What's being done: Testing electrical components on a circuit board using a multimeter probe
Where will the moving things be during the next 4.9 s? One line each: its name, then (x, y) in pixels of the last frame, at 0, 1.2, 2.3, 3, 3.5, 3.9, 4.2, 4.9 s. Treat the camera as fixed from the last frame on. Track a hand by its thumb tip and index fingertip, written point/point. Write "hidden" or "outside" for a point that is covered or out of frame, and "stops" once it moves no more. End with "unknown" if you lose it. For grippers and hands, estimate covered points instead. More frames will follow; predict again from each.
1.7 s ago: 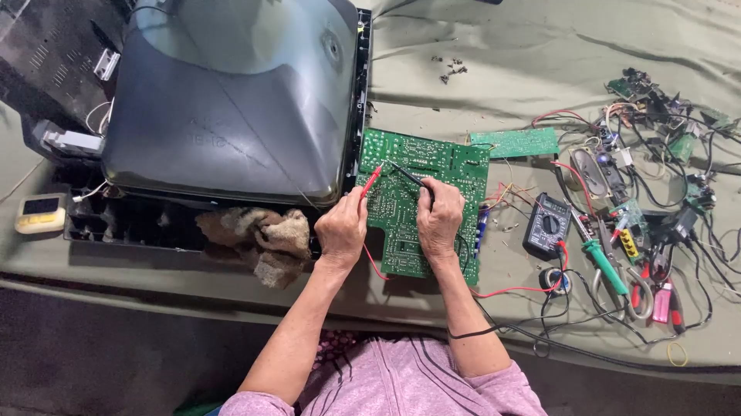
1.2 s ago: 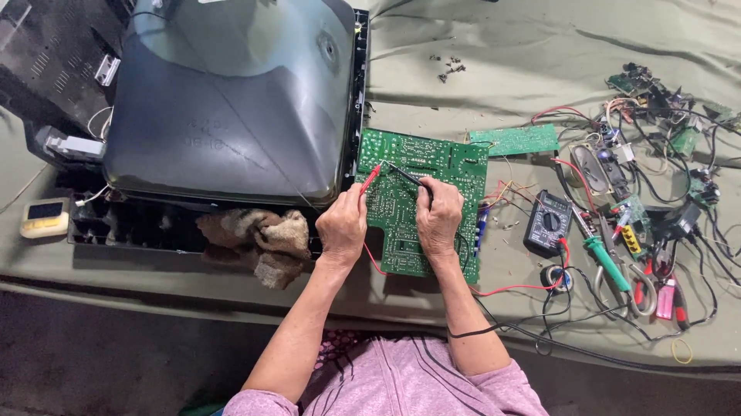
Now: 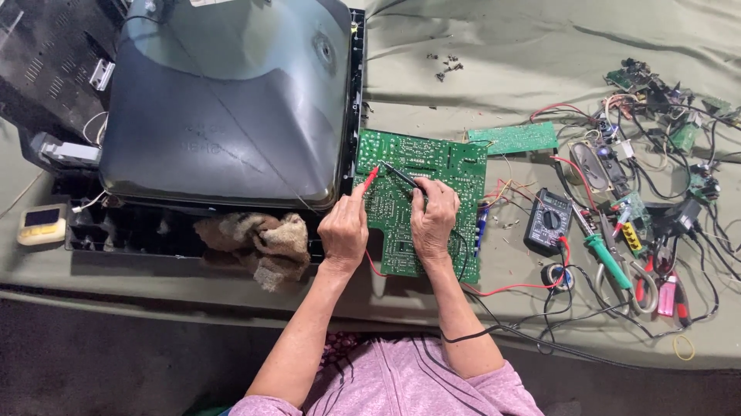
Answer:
red multimeter probe: (366, 184) (364, 181) (363, 188) (363, 188) (358, 191) stops
left hand: (360, 198)/(362, 184) (355, 199)/(359, 181) (354, 202)/(356, 188) (352, 203)/(356, 188) (349, 205)/(353, 190) (349, 206)/(353, 191) stops

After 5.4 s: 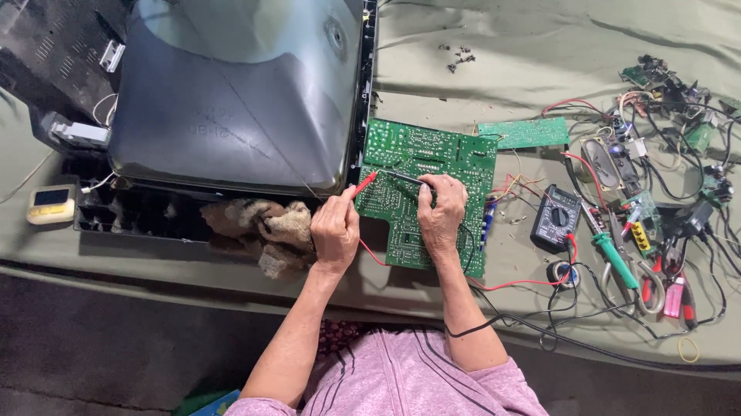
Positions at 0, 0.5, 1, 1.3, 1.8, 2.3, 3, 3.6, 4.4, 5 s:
left hand: (350, 200)/(356, 187) (344, 201)/(350, 188) (344, 201)/(351, 188) (342, 201)/(349, 189) (338, 203)/(344, 192) (339, 204)/(345, 191) (338, 205)/(345, 191) (336, 204)/(342, 192) (337, 209)/(344, 196) (343, 207)/(349, 194)

